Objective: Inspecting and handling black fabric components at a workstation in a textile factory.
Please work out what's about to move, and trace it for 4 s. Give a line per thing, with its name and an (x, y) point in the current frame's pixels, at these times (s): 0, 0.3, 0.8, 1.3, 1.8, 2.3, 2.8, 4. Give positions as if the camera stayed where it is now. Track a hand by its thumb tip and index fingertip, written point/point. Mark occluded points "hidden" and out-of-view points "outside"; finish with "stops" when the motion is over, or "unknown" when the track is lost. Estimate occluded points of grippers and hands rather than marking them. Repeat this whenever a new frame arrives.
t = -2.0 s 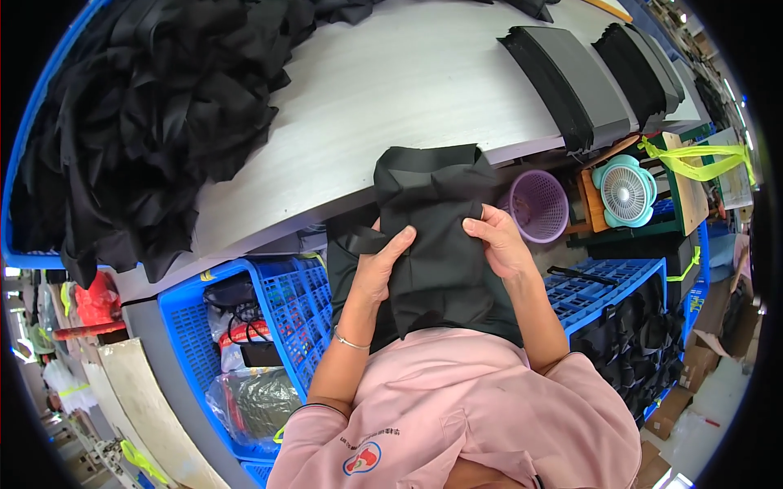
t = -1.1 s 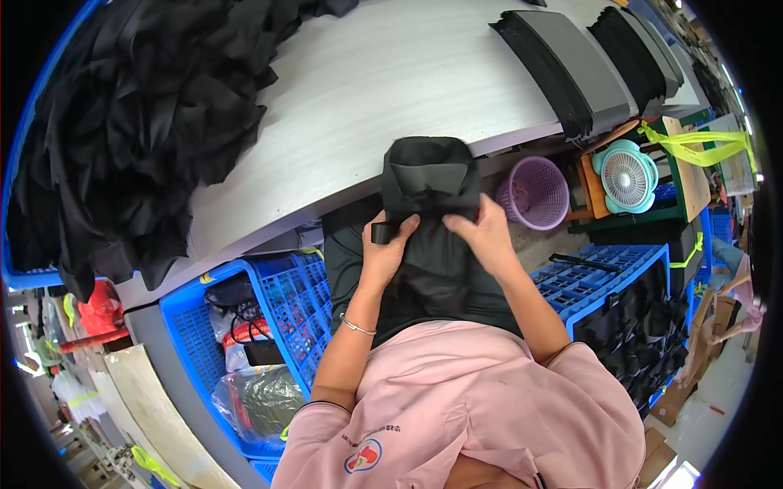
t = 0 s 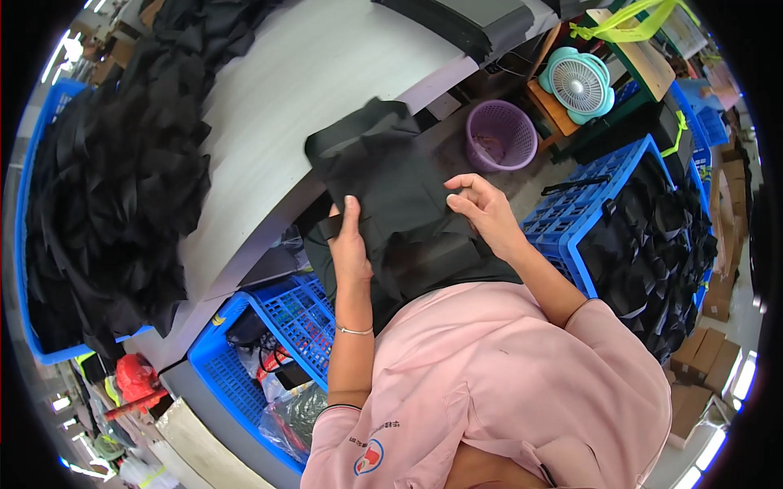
black fabric piece with strap: (394, 198) (385, 187) (360, 182) (423, 180) (450, 216) (437, 208) (494, 197) hidden
left hand: (349, 195)/(353, 182) (338, 195)/(338, 189) (315, 191)/(325, 188) (408, 210)/(411, 194) (442, 238)/(437, 220) (425, 215)/(415, 195) (451, 221)/(426, 183) (360, 196)/(357, 181)
right hand: (445, 206)/(446, 198) (449, 227)/(445, 202) (483, 212)/(486, 211) (462, 223)/(483, 224) (495, 207)/(494, 220) (464, 204)/(486, 206) (534, 201)/(535, 192) (639, 277)/(657, 258)

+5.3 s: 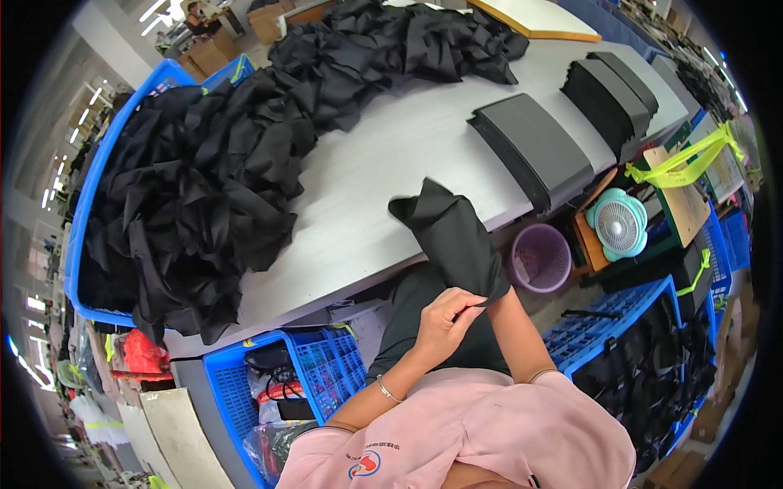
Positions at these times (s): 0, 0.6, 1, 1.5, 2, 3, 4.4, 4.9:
black fabric piece with strap: (456, 241) (469, 269) (446, 254) (367, 228) (417, 305) (400, 297) (404, 306) (388, 242)
left hand: (477, 307)/(480, 301) (460, 279)/(469, 279) (413, 225)/(420, 227) (337, 203)/(343, 203) (392, 265)/(395, 265) (410, 282)/(423, 285) (413, 290)/(419, 287) (378, 260)/(384, 257)
right hand: (439, 228)/(434, 206) (454, 248)/(430, 259) (424, 263)/(420, 254) (453, 295)/(462, 266) (450, 291)/(447, 293) (430, 315)/(419, 315) (442, 277)/(438, 257) (446, 206)/(439, 198)

